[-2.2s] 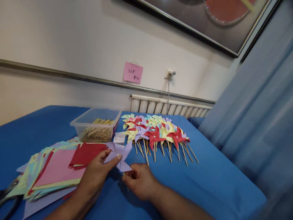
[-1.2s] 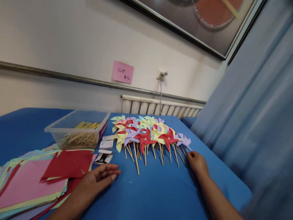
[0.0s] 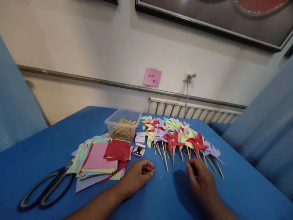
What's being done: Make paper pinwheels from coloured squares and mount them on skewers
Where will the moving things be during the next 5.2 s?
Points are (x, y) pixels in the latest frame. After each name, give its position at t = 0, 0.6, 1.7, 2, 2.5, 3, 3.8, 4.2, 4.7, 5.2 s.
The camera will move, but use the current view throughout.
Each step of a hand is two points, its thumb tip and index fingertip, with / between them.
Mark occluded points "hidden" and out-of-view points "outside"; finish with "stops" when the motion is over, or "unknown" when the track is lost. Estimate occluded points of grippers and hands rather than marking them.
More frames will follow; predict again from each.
red paper square with diagonal slits: (118, 149) (118, 149) (121, 150) (122, 150) (120, 148) (119, 145) (119, 138) (134, 149) (146, 162) (151, 156)
left hand: (154, 173)/(157, 170) (130, 157)/(135, 147) unknown
right hand: (187, 165)/(187, 169) (144, 163)/(143, 167) (137, 179)/(135, 181) (137, 181)/(135, 183) (137, 183)/(135, 185) (137, 183)/(134, 185) (136, 183)/(133, 185) (150, 156)/(137, 164) (151, 154)/(147, 153) (157, 150)/(158, 150)

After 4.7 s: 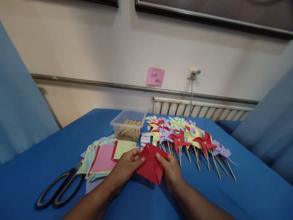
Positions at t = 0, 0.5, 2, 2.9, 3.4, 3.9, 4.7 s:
red paper square with diagonal slits: (152, 163) (157, 156) (155, 145) (147, 153) (150, 168) (159, 153) (154, 157)
left hand: (149, 158)/(148, 154) (143, 149)/(148, 149) (146, 154)/(144, 141) (147, 156)/(145, 142) (147, 168)/(152, 151) (150, 157)/(151, 149) (150, 159)/(151, 155)
right hand: (157, 154)/(153, 154) (163, 150)/(163, 150) (162, 149)/(158, 153) (155, 156)/(147, 162) (156, 159)/(151, 159) (163, 149)/(160, 145) (159, 153)/(155, 151)

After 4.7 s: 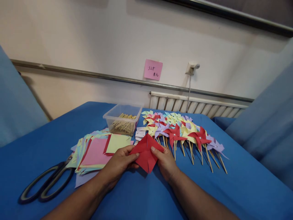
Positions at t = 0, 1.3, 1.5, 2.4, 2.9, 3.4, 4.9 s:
red paper square with diagonal slits: (147, 152) (137, 148) (140, 148) (144, 160) (143, 163) (142, 162) (140, 155)
left hand: (143, 154)/(145, 149) (138, 148)/(140, 146) (139, 151)/(142, 147) (141, 151)/(145, 151) (144, 158)/(146, 158) (144, 157)/(145, 158) (141, 153)/(142, 154)
right hand: (152, 148)/(148, 146) (143, 157)/(143, 155) (149, 150)/(150, 153) (154, 146)/(154, 145) (153, 150)/(151, 149) (153, 149)/(151, 148) (143, 161)/(147, 162)

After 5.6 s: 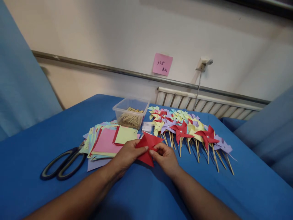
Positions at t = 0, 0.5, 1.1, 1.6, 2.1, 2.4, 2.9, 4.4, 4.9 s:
red paper square with diagonal slits: (148, 148) (146, 142) (149, 161) (152, 143) (150, 143) (147, 139) (145, 139) (150, 144) (150, 150)
left hand: (151, 147)/(151, 146) (147, 139)/(149, 140) (150, 156)/(152, 158) (144, 138)/(150, 138) (148, 141)/(151, 139) (145, 138)/(148, 136) (143, 138)/(146, 136) (153, 147)/(152, 145) (153, 152)/(154, 149)
right hand: (149, 151)/(153, 152) (162, 140)/(160, 141) (157, 147)/(156, 153) (162, 140)/(164, 143) (158, 142)/(156, 143) (160, 142)/(159, 141) (151, 153)/(150, 147) (153, 146)/(155, 151) (156, 145)/(156, 141)

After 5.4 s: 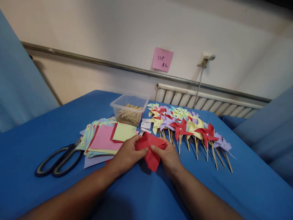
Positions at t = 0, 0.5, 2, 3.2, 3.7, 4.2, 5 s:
red paper square with diagonal slits: (150, 149) (152, 145) (142, 137) (148, 142) stops
left hand: (150, 149)/(150, 142) (151, 145)/(153, 141) (142, 139)/(143, 134) (150, 145)/(150, 143) stops
right hand: (151, 145)/(154, 141) (155, 142)/(158, 138) (149, 155)/(145, 149) (150, 149)/(153, 153) stops

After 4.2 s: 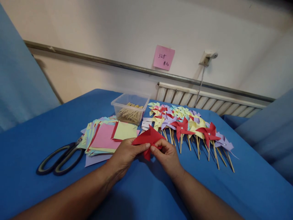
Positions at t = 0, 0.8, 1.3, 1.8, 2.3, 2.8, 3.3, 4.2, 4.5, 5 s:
red paper square with diagonal slits: (149, 141) (150, 142) (146, 140) (149, 155) (155, 145) (153, 147) (143, 135) (149, 142) stops
left hand: (151, 144)/(152, 142) (152, 144)/(152, 143) (148, 141)/(149, 139) (150, 158)/(150, 150) (153, 146)/(155, 141) (155, 147)/(155, 142) (142, 135)/(143, 130) (151, 144)/(152, 141) stops
right hand: (151, 146)/(155, 152) (151, 147)/(155, 151) (160, 141)/(161, 134) (149, 155)/(151, 143) (157, 142)/(162, 137) (156, 143)/(160, 138) (157, 145)/(159, 136) (151, 144)/(155, 149) stops

